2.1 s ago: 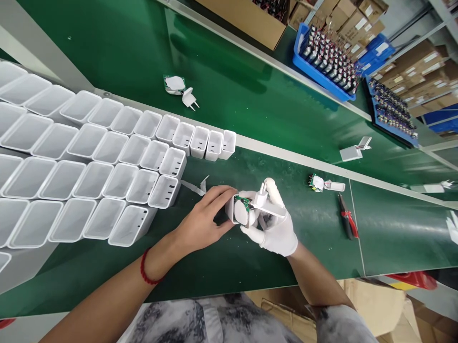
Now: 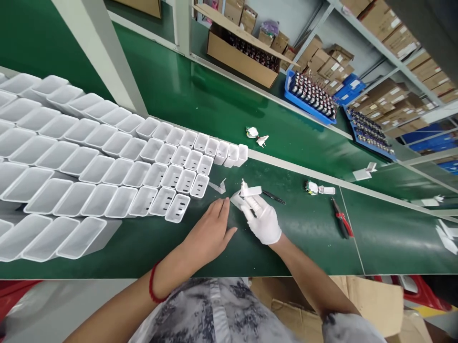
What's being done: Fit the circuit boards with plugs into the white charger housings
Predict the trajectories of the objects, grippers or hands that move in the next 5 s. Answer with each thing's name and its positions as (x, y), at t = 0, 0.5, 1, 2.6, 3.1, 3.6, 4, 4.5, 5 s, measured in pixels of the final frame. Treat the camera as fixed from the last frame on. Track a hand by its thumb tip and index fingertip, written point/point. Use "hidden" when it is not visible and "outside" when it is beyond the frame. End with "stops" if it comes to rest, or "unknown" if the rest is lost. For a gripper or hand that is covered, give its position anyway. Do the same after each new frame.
white charger housing: (238, 201) (231, 203) (253, 191) (306, 155) stops
circuit board with plug: (248, 194) (241, 202) (262, 175) (308, 148) stops
white charger housing: (242, 154) (242, 154) (242, 154) (244, 151) (244, 207) (241, 214) (235, 209) stops
circuit board with plug: (255, 135) (255, 135) (255, 135) (305, 151) (287, 207) (274, 212) (258, 207) (242, 198) (239, 195)
left hand: (233, 226)/(232, 200) (216, 246)/(222, 222) (220, 239)/(226, 223) (244, 175)/(247, 162) (231, 216)/(245, 215) (234, 229)/(240, 189) (232, 217)/(236, 188) (230, 214)/(239, 193) (229, 213)/(238, 191)
right hand: (248, 206)/(244, 193) (244, 211)/(245, 199) (266, 191)/(258, 185) (296, 156)/(302, 148) (279, 224)/(277, 196) (269, 227)/(271, 198) (255, 223)/(255, 199) (244, 215)/(248, 199) (241, 210)/(244, 198)

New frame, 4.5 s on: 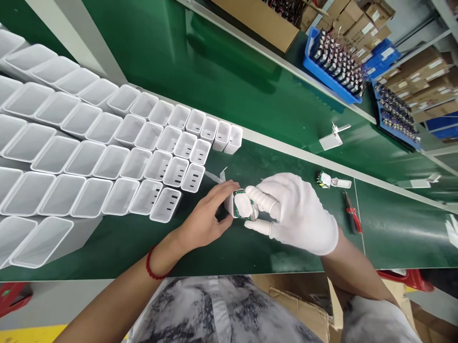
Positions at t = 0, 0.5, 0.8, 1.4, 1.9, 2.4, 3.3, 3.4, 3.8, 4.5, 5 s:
white charger housing: (234, 204) (233, 203) (233, 203) (233, 200) (230, 207) (239, 201) (264, 185) (267, 183) (270, 146) (312, 109) (350, 139)
circuit board with plug: (245, 205) (239, 198) (240, 199) (236, 190) (235, 197) (245, 188) (276, 159) (278, 154) (282, 100) (314, 92) (353, 130)
left hand: (229, 211)/(240, 187) (229, 211)/(239, 186) (228, 211)/(240, 188) (235, 210)/(231, 187) (232, 211)/(236, 194) (221, 226)/(219, 202) (218, 222)/(221, 205) (217, 222)/(221, 205) (216, 219)/(221, 204) (214, 220)/(221, 203) (209, 192)/(205, 175)
right hand: (246, 217)/(251, 198) (242, 211)/(247, 197) (246, 212)/(248, 196) (251, 217)/(253, 201) (236, 214)/(233, 198) unknown

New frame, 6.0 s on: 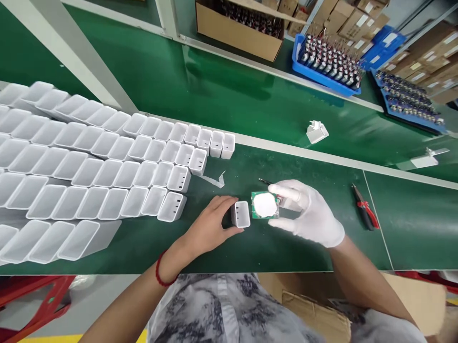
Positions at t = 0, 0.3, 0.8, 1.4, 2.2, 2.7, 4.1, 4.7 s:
white charger housing: (241, 214) (237, 210) (236, 212) (238, 213) (231, 213) (241, 196) (237, 207) (261, 168)
circuit board with plug: (266, 205) (249, 212) (246, 214) (246, 215) (241, 202) (268, 189) (249, 181) (250, 171)
left hand: (239, 226)/(242, 200) (239, 221)/(242, 196) (237, 221)/(241, 198) (238, 222)/(244, 200) (229, 220)/(233, 204) (220, 228)/(219, 208) (228, 225)/(227, 203) (225, 220)/(227, 208)
right hand: (270, 220)/(268, 192) (258, 219)/(255, 204) (252, 219)/(251, 207) (251, 218)/(251, 211) (233, 223)/(233, 207) (258, 209)/(251, 190) (252, 195)/(240, 191) (260, 178)/(268, 157)

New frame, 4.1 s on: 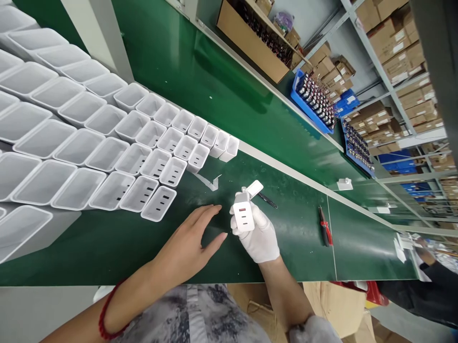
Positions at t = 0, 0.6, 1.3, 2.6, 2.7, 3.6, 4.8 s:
white charger housing: (243, 215) (267, 180) (280, 141) (316, 173) stops
circuit board with plug: (253, 190) (255, 177) (278, 132) (316, 169) stops
white charger housing: (198, 156) (198, 156) (198, 156) (219, 173) (221, 175) (219, 217) (221, 219)
circuit board with plug: hidden (156, 41) (156, 41) (210, 71) (238, 83) (268, 210) (228, 211)
left hand: (222, 231)/(220, 208) (216, 226)/(219, 212) (212, 226)/(221, 206) (213, 191)/(229, 174) (213, 190)/(229, 172) (235, 235)/(220, 205) (220, 229)/(229, 205)
right hand: (252, 204)/(239, 198) (258, 188)/(269, 170) (274, 144)/(283, 138) (216, 115)/(224, 90) (235, 133)/(242, 107) (257, 223)/(265, 195) (233, 224)/(232, 212)

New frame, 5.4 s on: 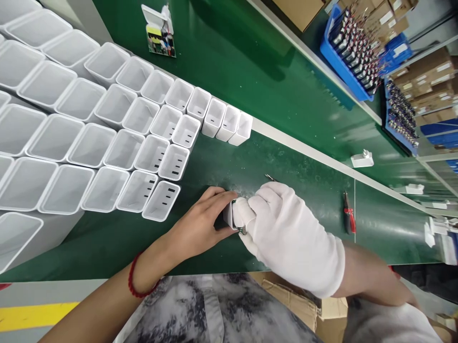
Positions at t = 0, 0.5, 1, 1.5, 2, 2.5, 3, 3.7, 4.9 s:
white charger housing: (233, 214) (234, 213) (233, 213) (232, 213) (266, 194) (247, 193) (245, 189) (298, 160) (366, 147)
circuit board with plug: (241, 213) (245, 212) (247, 204) (243, 203) (302, 190) (237, 187) (252, 175) (326, 138) (376, 136)
white charger housing: (161, 201) (161, 201) (161, 201) (161, 201) (161, 201) (161, 201) (161, 201) (161, 201) (190, 211)
circuit board with plug: (160, 36) (160, 36) (160, 36) (160, 36) (160, 36) (160, 36) (160, 36) (160, 36) (324, 122)
left hand: (232, 222)/(242, 197) (236, 224)/(240, 195) (231, 218)/(239, 196) (224, 217)/(238, 195) (219, 226)/(220, 200) (215, 222)/(219, 199) (216, 220)/(219, 200) (213, 216)/(219, 199) (188, 223)/(191, 227)
right hand: (249, 221)/(248, 212) (254, 235)/(251, 221) (236, 226)/(239, 207) (229, 220)/(235, 201) (270, 209)/(272, 189) (258, 203)/(270, 183) (254, 190)/(255, 169) (312, 152)/(296, 144) (320, 112)/(323, 109)

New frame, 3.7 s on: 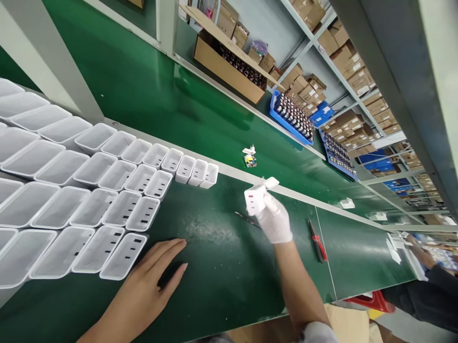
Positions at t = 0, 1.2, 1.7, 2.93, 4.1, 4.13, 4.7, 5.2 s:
white charger housing: (255, 200) (295, 189) stops
circuit board with plug: (269, 184) (296, 182) stops
white charger housing: (124, 256) (155, 263) (194, 253) (189, 253) (191, 254) (191, 253) (197, 242) (209, 227)
circuit board with plug: (250, 157) (273, 166) (218, 254) hidden (195, 247) (196, 247) (205, 238) (222, 227)
left hand: (182, 264)/(188, 244) (152, 277)/(155, 281) (189, 265)/(194, 232) (187, 265)/(198, 231) (187, 266)/(198, 232) (187, 265)/(198, 232) (187, 266)/(193, 230) (173, 268)/(181, 237)
right hand: (265, 193)/(255, 185) (272, 158)/(275, 155) (223, 278)/(245, 199) unknown

